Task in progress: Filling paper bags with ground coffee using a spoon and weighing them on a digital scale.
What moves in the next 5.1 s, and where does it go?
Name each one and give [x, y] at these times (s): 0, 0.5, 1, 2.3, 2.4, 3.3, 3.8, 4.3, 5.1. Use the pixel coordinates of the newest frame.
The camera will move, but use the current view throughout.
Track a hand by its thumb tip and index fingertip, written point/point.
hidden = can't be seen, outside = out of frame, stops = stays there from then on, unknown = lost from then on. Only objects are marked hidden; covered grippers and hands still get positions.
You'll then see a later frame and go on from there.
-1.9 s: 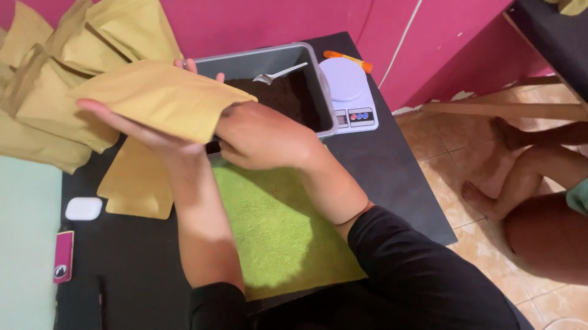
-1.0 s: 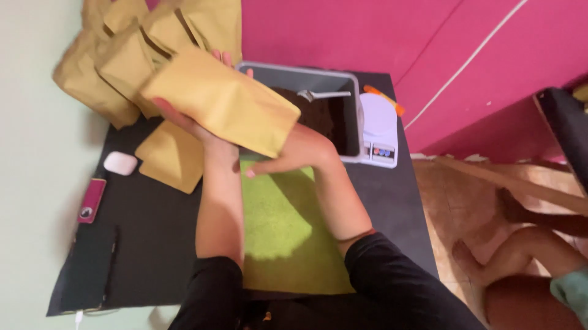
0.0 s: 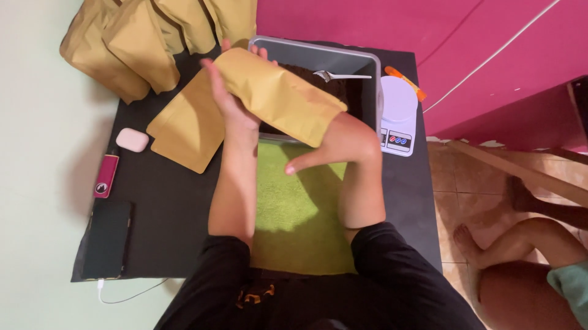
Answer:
foil-lined kraft paper pouch: [278, 95] [303, 132] [269, 120] [255, 121] [262, 106] [316, 79] [306, 80] [314, 84] [304, 80]
metal spoon: [340, 76] [340, 76] [340, 76] [323, 106] [324, 104] [395, 57] [325, 54] [370, 70] [339, 112]
left hand: [212, 60]/[231, 45] [296, 182]/[306, 87] [280, 159]/[268, 80] [257, 156]/[245, 96] [256, 142]/[253, 78] [321, 103]/[313, 54] [316, 99]/[302, 60] [317, 112]/[316, 64] [314, 100]/[304, 59]
right hand: [290, 174]/[277, 104] [306, 193]/[287, 132] [389, 98]/[390, 74] [331, 105]/[324, 105] [334, 101]/[326, 102] [407, 57]/[395, 58] [342, 69]/[344, 67] [406, 65]/[388, 60] [349, 110]/[342, 110]

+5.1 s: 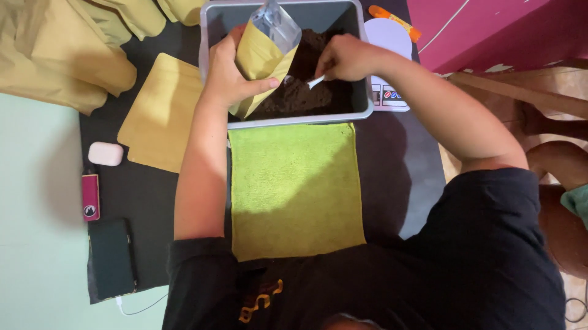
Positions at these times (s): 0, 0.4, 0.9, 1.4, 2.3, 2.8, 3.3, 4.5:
foil-lined kraft paper pouch: [264, 57] [269, 55] [267, 54] [262, 50] [267, 57] [266, 55] [264, 58] [302, 69]
metal spoon: [314, 82] [343, 43] [291, 14] [319, 58] hidden hidden [286, 11] hidden
left hand: [280, 79]/[258, 30] [279, 78]/[261, 35] [279, 80]/[260, 28] [276, 75]/[252, 20] [275, 78]/[264, 33] [274, 80]/[264, 34] [276, 83]/[261, 28] [247, 35]/[246, 34]
right hand: [326, 77]/[318, 78] [364, 31]/[351, 34] [332, 10]/[295, 12] [349, 56]/[340, 55] unknown

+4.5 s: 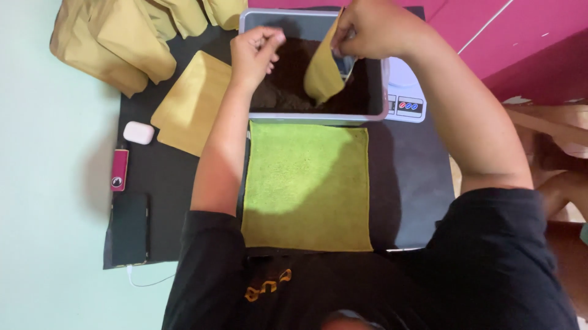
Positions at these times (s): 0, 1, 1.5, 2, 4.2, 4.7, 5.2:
foil-lined kraft paper pouch: [328, 66] [323, 58] [318, 38] [314, 43] [329, 45] [316, 53] [292, 53]
left hand: [281, 35]/[281, 35] [301, 92]/[299, 33] [303, 83]/[290, 21] [300, 84]/[292, 22] [299, 93]/[290, 28] [299, 86]/[287, 31] [300, 74]/[278, 25]
right hand: [347, 44]/[339, 45] [347, 45]/[338, 34] [341, 6]/[335, 3] [339, 32]/[338, 38] unknown

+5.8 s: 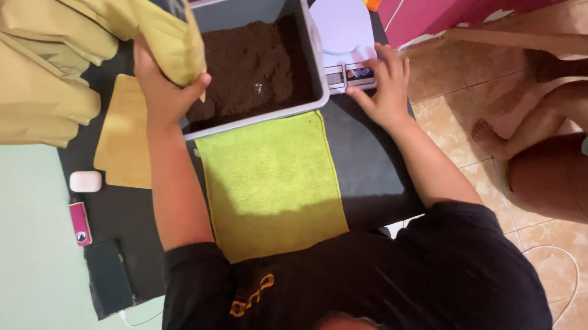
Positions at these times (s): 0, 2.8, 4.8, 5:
foil-lined kraft paper pouch: [173, 41] [344, 29] hidden hidden
flat kraft paper pouch: [127, 133] [127, 133] [132, 133] [123, 145]
left hand: [209, 71]/[162, 29] [183, 165]/[177, 161] [175, 164]/[95, 133] [168, 174]/[79, 148]
right hand: [347, 91]/[363, 64] outside/[492, 32] unknown

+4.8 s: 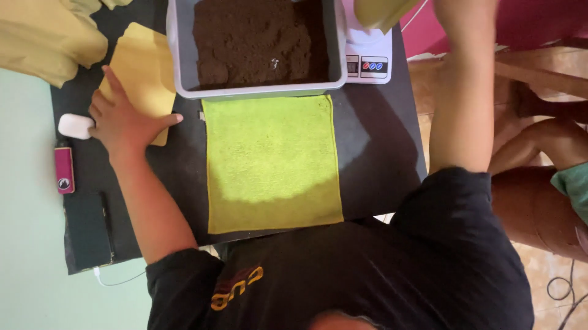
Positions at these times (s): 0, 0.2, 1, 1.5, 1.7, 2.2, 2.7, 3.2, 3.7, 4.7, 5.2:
foil-lined kraft paper pouch: hidden hidden [278, 159] [278, 159] [278, 159] [278, 159] [278, 159] [278, 159] [278, 159] [278, 159] [391, 108]
flat kraft paper pouch: [140, 78] [129, 87] [236, 49] [430, 7] [397, 13] [389, 17] [389, 17] [398, 9] [199, 162] [130, 109] [130, 109]
left hand: [180, 118]/[101, 68] [172, 126]/[84, 78] [230, 118]/outside [244, 120]/[199, 53] [193, 117]/[133, 70] [145, 110]/[107, 93] [156, 112]/[123, 94] [149, 114]/[123, 100] [95, 82]/[74, 47] [98, 146]/[58, 155] [192, 117]/[201, 128]

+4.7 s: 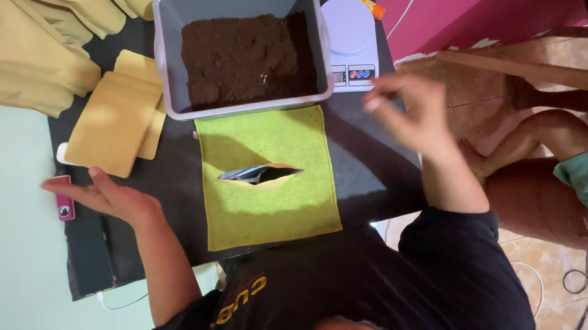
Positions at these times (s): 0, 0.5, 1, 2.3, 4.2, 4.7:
foil-lined kraft paper pouch: [260, 176] [370, 113] hidden [374, 20] hidden [284, 177]
left hand: [94, 169]/[55, 181] [181, 135]/[192, 144] [217, 135]/[218, 134] [292, 230]/[292, 205] [235, 236]/[215, 183] [289, 216]/[290, 140]
right hand: [364, 105]/[367, 90] [426, 97]/[431, 96] unknown

